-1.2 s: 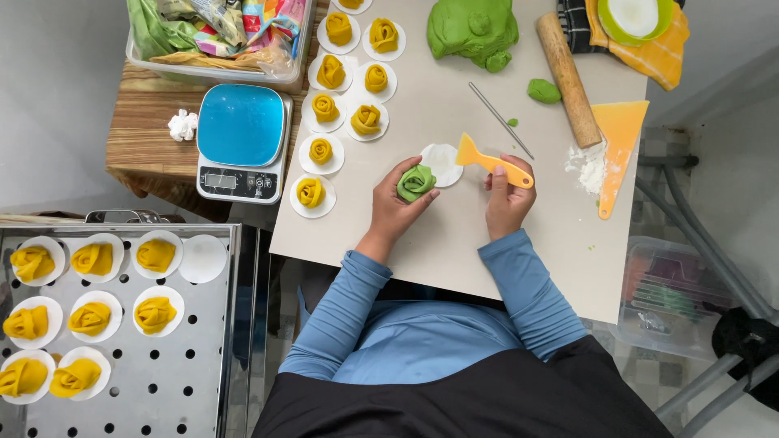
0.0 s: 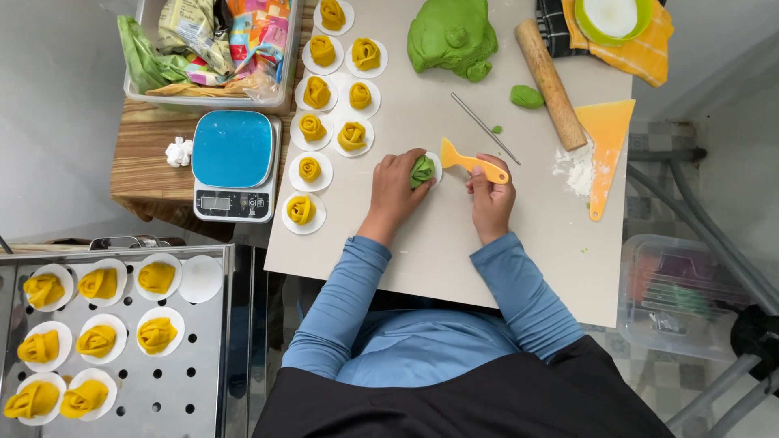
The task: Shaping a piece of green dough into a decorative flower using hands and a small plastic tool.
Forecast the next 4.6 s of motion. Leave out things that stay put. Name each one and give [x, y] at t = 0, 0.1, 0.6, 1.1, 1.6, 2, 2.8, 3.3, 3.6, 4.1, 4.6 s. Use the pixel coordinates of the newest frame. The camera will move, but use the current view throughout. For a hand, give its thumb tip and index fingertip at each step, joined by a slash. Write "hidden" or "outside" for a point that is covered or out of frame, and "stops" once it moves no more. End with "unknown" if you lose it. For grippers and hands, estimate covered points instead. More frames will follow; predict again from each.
green dough flower: [421, 170] [420, 170] [420, 170] [417, 167] [418, 167] [419, 168] [419, 168] [372, 189] [360, 187] [343, 178] [347, 179]
round white paper liner: [428, 169] [428, 169] [428, 169] [417, 174] [418, 174] [420, 174] [421, 174] [375, 192] [364, 190] [348, 178] [351, 180]
left hand: [431, 182]/[423, 152] [431, 182]/[423, 152] [428, 182]/[424, 152] [425, 178]/[394, 135] [415, 184]/[403, 143] [414, 183]/[406, 145] [428, 187]/[405, 139] [374, 222]/[361, 196] [386, 229]/[365, 205] [391, 223]/[356, 194] [391, 225]/[358, 195]

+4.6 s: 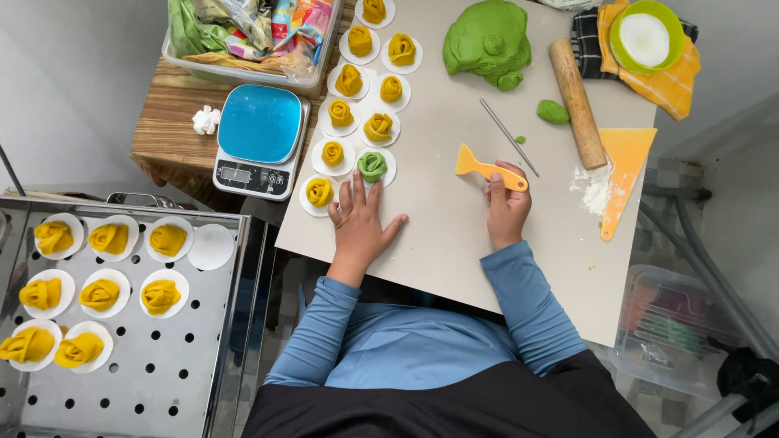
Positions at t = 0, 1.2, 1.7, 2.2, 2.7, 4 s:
small orange plastic scraper: [488, 170] [488, 170] [487, 171] [487, 172] [488, 172] [578, 139]
left hand: [407, 218]/[379, 185] [403, 204]/[362, 183] [402, 201]/[361, 171] [397, 205]/[365, 185] [391, 202]/[358, 194] [472, 194]/[463, 155]
right hand: [498, 174]/[499, 165] [497, 174]/[498, 165] [496, 174]/[497, 164] [496, 173]/[497, 164] [497, 174]/[498, 165] [588, 141]/[598, 138]

